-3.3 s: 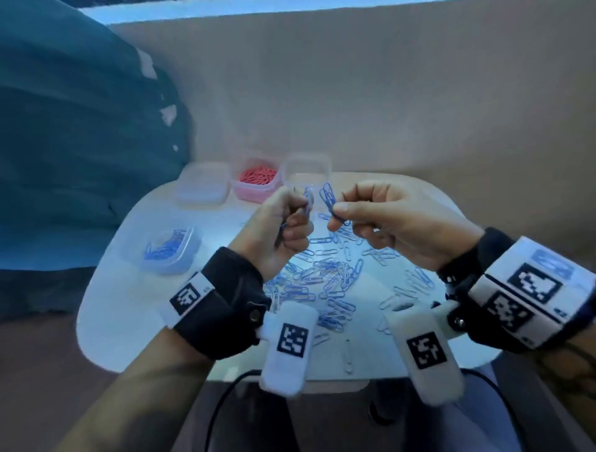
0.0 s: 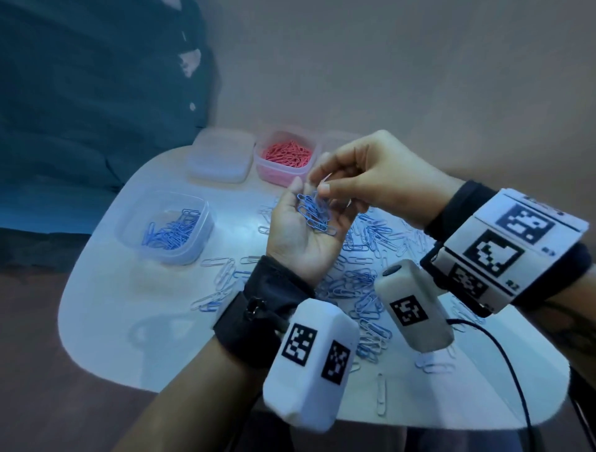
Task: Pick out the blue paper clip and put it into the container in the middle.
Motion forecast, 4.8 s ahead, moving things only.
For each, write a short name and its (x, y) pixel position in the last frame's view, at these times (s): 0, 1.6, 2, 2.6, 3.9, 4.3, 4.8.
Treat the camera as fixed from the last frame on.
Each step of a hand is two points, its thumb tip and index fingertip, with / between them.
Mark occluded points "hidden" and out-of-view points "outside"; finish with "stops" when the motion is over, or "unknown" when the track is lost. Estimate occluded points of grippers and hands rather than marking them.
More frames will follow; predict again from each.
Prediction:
bunch of blue paper clips: (313, 212) hidden hidden (308, 215) (309, 210) (310, 213) (315, 248)
right hand: (314, 192)/(306, 183) (389, 209)/(386, 210) (374, 237)/(378, 233) (373, 213)/(373, 211) (401, 213)/(405, 211) (374, 237)/(377, 233) (395, 229)/(386, 232)

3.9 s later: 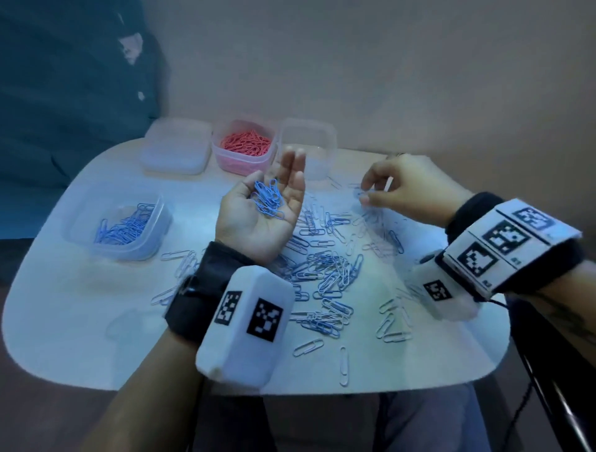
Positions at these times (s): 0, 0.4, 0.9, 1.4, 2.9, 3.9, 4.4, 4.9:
bunch of blue paper clips: (267, 197) (268, 200) (272, 233) (267, 265) (242, 293) (234, 292) (244, 288) (246, 289)
left hand: (266, 174)/(292, 156) (269, 177)/(288, 157) (277, 199)/(295, 175) (251, 220)/(278, 212) (221, 249)/(251, 239) (216, 249)/(223, 262) (236, 250)/(233, 271) (236, 252)/(238, 265)
right hand: (358, 196)/(363, 194) (335, 221)/(338, 217) (352, 210)/(343, 214) (344, 177)/(344, 169) (328, 226)/(334, 235) (358, 224)/(357, 221) (307, 228)/(320, 222) (312, 221)/(323, 230)

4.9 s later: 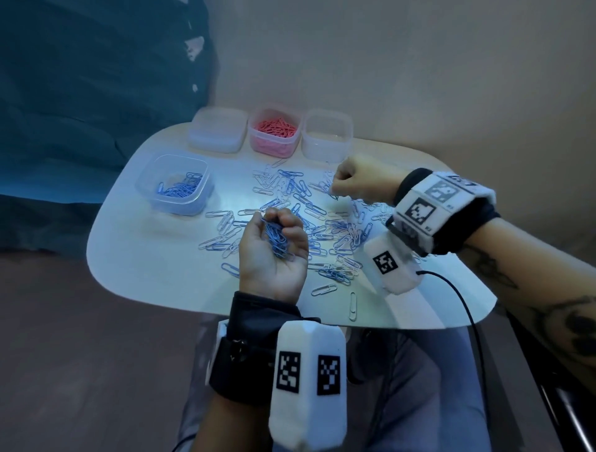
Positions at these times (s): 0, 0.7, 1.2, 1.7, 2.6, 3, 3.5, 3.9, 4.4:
bunch of blue paper clips: (277, 238) (302, 227) (266, 235) (260, 235) (317, 226) (318, 224) (321, 227) (274, 225) (219, 225)
left hand: (268, 210)/(273, 214) (287, 199)/(312, 180) (252, 208)/(264, 206) (243, 207)/(255, 207) (298, 199)/(333, 182) (296, 199)/(333, 177) (307, 198)/(345, 183) (267, 204)/(274, 195) (215, 206)/(209, 195)
right hand: (330, 192)/(340, 198) (327, 187)/(336, 185) (357, 181)/(358, 187) (334, 225)/(337, 220) (325, 222)/(334, 223) (335, 195)/(332, 199) (319, 188)/(320, 193) (371, 198)/(368, 206) (285, 190)/(303, 183)

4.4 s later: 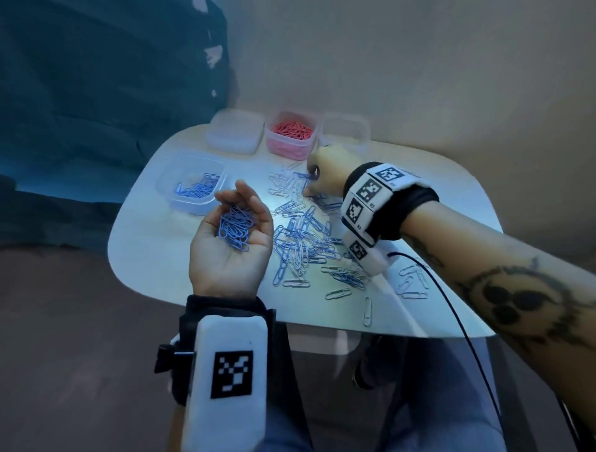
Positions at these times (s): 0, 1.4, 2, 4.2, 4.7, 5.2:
bunch of blue paper clips: (236, 226) (300, 227) (304, 237) hidden hidden (208, 193)
left hand: (232, 207)/(227, 197) (287, 189)/(315, 173) (297, 195)/(329, 178) unknown
right hand: (300, 192)/(318, 185) (289, 185)/(291, 189) (295, 210)/(301, 204) (324, 187)/(328, 188) (314, 193)/(318, 187) (323, 202)/(324, 196)

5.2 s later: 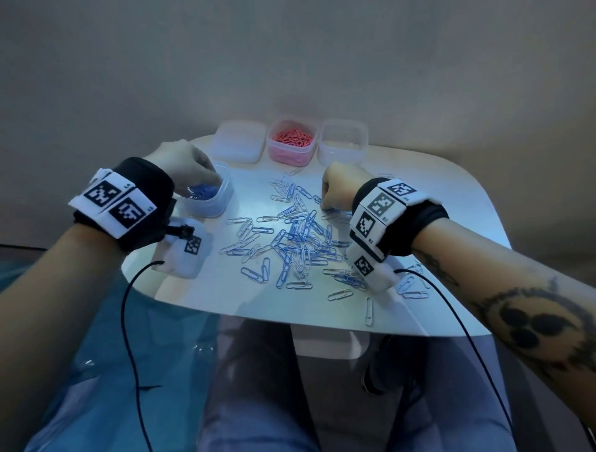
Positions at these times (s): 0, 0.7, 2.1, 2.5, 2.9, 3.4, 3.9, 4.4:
left hand: (218, 180)/(214, 182) (213, 162)/(189, 154) (266, 266)/(268, 256) (261, 261)/(286, 253) (271, 265)/(285, 253) (270, 261)/(272, 261) (241, 258)/(240, 259) (254, 272)/(248, 273)
right hand: (324, 206)/(325, 200) (312, 194)/(310, 186) (320, 199)/(324, 197) unknown

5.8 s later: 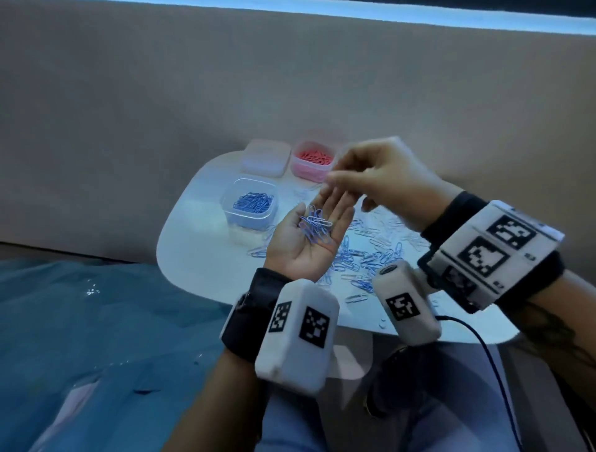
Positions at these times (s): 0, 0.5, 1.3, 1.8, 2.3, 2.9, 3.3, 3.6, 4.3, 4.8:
bunch of blue paper clips: (316, 226) (267, 248) (281, 264) (256, 272) (203, 279) (200, 288) (198, 288) (202, 289) (204, 289) (255, 286)
left hand: (306, 200)/(339, 191) (260, 224)/(288, 208) (282, 237)/(306, 225) (246, 247)/(262, 235) (191, 249)/(207, 235) (189, 262)/(205, 242) (186, 264)/(202, 243) (192, 264)/(210, 243) (193, 265)/(212, 244) (251, 258)/(284, 244)
right hand: (321, 178)/(327, 180) (278, 245)/(282, 243) (278, 250)/(281, 253) (320, 194)/(323, 197) (269, 268)/(268, 241) (266, 251)/(260, 257) (262, 240)/(258, 241) (270, 244)/(276, 250) (271, 249)/(266, 248) (254, 288)/(257, 282)

